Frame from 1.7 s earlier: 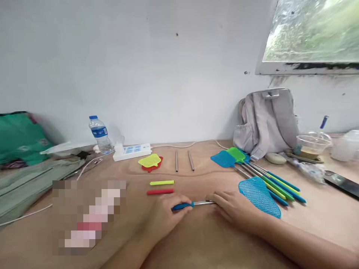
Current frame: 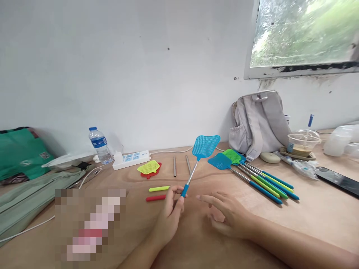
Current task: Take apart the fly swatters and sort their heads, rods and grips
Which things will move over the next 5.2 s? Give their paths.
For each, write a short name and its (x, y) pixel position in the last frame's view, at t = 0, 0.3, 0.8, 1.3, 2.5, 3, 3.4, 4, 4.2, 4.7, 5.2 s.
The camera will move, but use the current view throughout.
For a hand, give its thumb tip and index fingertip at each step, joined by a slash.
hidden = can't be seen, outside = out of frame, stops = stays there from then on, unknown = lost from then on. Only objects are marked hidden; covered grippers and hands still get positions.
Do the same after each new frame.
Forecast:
blue fly swatter: (192, 173) (204, 184) (234, 168) (240, 174) (237, 174) stops
red swatter grip: (159, 198) (159, 198) (159, 198) (159, 198) (159, 198) (160, 199) (171, 207) (174, 204) (172, 201) (184, 212) (178, 202)
silver metal rod: (188, 165) (188, 165) (188, 165) (188, 165) (188, 165) (197, 172) (202, 193) (207, 195) (207, 197) (207, 204) (203, 195)
left hand: (182, 196)/(184, 193) (199, 218)/(203, 215) (177, 196)/(181, 200) (167, 190)/(170, 194) (153, 191)/(158, 190) (163, 202)/(166, 202) (176, 209)/(176, 211) (180, 204)/(181, 209) (180, 201)/(182, 201) (192, 213)/(198, 209) (183, 204)/(187, 202)
right hand: (215, 218)/(197, 200) (209, 211)/(199, 194) (236, 174)/(236, 170) (240, 176)/(246, 167) (208, 182)/(198, 178) (196, 181)/(189, 183) (192, 206)/(188, 204) (191, 200)/(190, 201) (192, 213)/(189, 196) (194, 215)/(189, 204) (200, 200)/(200, 199)

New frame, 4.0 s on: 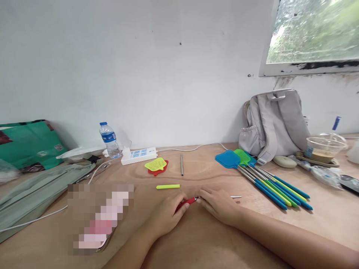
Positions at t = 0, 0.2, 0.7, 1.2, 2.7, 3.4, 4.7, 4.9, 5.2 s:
red swatter head: (158, 169) (158, 169) (158, 169) (158, 169) (158, 170) (152, 160) (177, 217) (175, 215) (174, 213)
red swatter grip: (184, 203) (182, 201) (195, 212) (188, 203) (189, 204) (201, 197) (244, 183) (243, 183) (242, 186)
silver metal rod: (218, 197) (218, 199) (218, 206) (213, 196) (216, 198) (217, 193) (216, 200) (215, 200) (213, 199)
left hand: (187, 204)/(188, 208) (187, 201)/(190, 200) (200, 214)/(206, 210) (191, 204)/(194, 202) (156, 176)/(152, 173) (141, 157)/(146, 158) (197, 215)/(200, 210) (194, 213)/(199, 208) (193, 210)/(197, 206)
right hand: (199, 200)/(197, 201) (200, 213)/(197, 196) (202, 216)/(196, 203) (207, 200)/(207, 200) (204, 207)/(204, 206) (206, 199)/(211, 199) (217, 191)/(215, 194) (216, 190)/(212, 196) (214, 190)/(215, 203)

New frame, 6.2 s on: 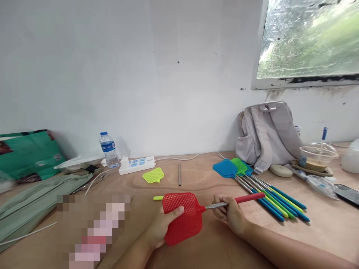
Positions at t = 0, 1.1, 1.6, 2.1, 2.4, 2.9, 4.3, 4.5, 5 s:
red swatter head: (182, 217) (187, 224) (182, 189) (237, 166) stops
red swatter grip: (250, 197) (259, 204) (247, 207) (281, 191) (276, 193) (281, 202) stops
silver metal rod: (219, 205) (227, 211) (219, 197) (260, 179) (257, 181) stops
lime swatter grip: (160, 198) (160, 198) (160, 198) (160, 198) (160, 198) (163, 199) (176, 199) (178, 198) (188, 201)
silver metal rod: (180, 175) (180, 175) (180, 175) (180, 175) (180, 175) (180, 175) (207, 193) (210, 190) (211, 193)
left hand: (183, 204)/(184, 200) (186, 209)/(192, 207) (153, 191)/(172, 189) (160, 191)/(163, 192) (155, 193)/(159, 191) (162, 201)/(168, 196) (180, 206)/(183, 204) (181, 208)/(184, 207) (189, 216)/(194, 211)
right hand: (219, 196)/(224, 210) (233, 201)/(237, 202) (250, 211)/(241, 208) (283, 190)/(281, 195) (275, 193)/(273, 193) (191, 201)/(185, 198) (196, 200)/(188, 199) (195, 207)/(189, 198) (197, 217)/(192, 212)

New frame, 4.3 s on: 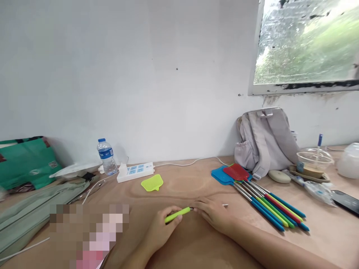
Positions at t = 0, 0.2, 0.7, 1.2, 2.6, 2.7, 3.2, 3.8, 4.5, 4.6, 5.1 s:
lime swatter head: (152, 183) (152, 183) (152, 183) (152, 183) (173, 198) (173, 198) (173, 196) (172, 197) (176, 200) stops
lime swatter grip: (177, 214) (180, 212) (190, 214) (187, 207) (221, 173) (217, 172) (216, 173) (217, 176) (220, 178) (217, 178) (220, 177)
silver metal rod: (209, 207) (209, 208) (211, 215) (207, 213) (199, 191) (196, 189) (195, 189) (194, 190) (202, 191) stops
left hand: (180, 216)/(183, 213) (182, 219)/(185, 217) (190, 227)/(195, 221) (187, 220)/(186, 225) (181, 203)/(180, 192) (181, 203)/(180, 192) (178, 201)/(178, 190) (180, 202)/(178, 191) (178, 191)/(177, 195) (180, 193)/(180, 197) (179, 192)/(181, 199)
right hand: (196, 210)/(188, 208) (196, 217)/(190, 207) (198, 227)/(192, 222) (202, 217)/(196, 211) (201, 182)/(201, 193) (200, 179)/(199, 190) (197, 181)/(197, 189) (194, 185)/(198, 189) (201, 186)/(210, 190) (200, 187)/(209, 190) (198, 185)/(207, 189)

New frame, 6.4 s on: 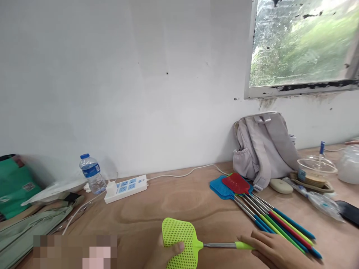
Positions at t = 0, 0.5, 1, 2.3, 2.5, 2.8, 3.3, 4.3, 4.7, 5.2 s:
lime swatter head: (181, 244) (209, 209) (230, 185) (230, 185) (230, 185) (230, 185) (215, 177) (244, 197) (250, 172) (190, 196)
lime swatter grip: (251, 246) (270, 238) (287, 231) (287, 231) (287, 231) hidden hidden outside (165, 257) (159, 256)
silver metal rod: (219, 245) (240, 222) (255, 204) (255, 204) (255, 204) (255, 204) (237, 205) (218, 240) (226, 211) (221, 244)
left hand: (184, 241)/(183, 234) (151, 216)/(160, 220) (163, 216)/(165, 225) (196, 262)/(201, 256) (195, 257)/(197, 258) (195, 255)/(195, 262) (200, 252)/(196, 240) (198, 260)/outside (173, 260)/(178, 253) (166, 255)/(173, 243)

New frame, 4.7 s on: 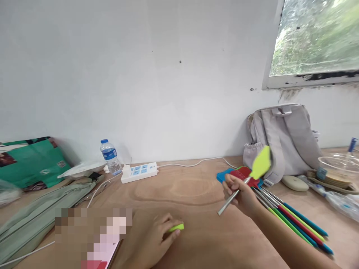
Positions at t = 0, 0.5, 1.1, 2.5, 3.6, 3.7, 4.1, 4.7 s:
lime swatter head: (261, 163) (197, 183) (185, 188) (148, 172) (160, 181) stops
lime swatter grip: (173, 229) (168, 227) (163, 235) hidden hidden hidden hidden (167, 225)
silver metal rod: (233, 197) (226, 225) (223, 235) (211, 214) (215, 196) (205, 190) (195, 185) (187, 187)
left hand: (180, 232)/(184, 228) (173, 229)/(180, 220) (179, 202)/(177, 193) (155, 171)/(154, 170) (174, 188)/(179, 181) (174, 232)/(185, 225) (165, 233)/(173, 233) (169, 227)/(176, 224)
right hand: (231, 187)/(235, 186) (207, 202)/(209, 206) (199, 207)/(205, 218) (210, 193)/(208, 203) (209, 194)/(208, 203) (204, 196)/(203, 197) (197, 195)/(191, 184) (188, 203)/(182, 192)

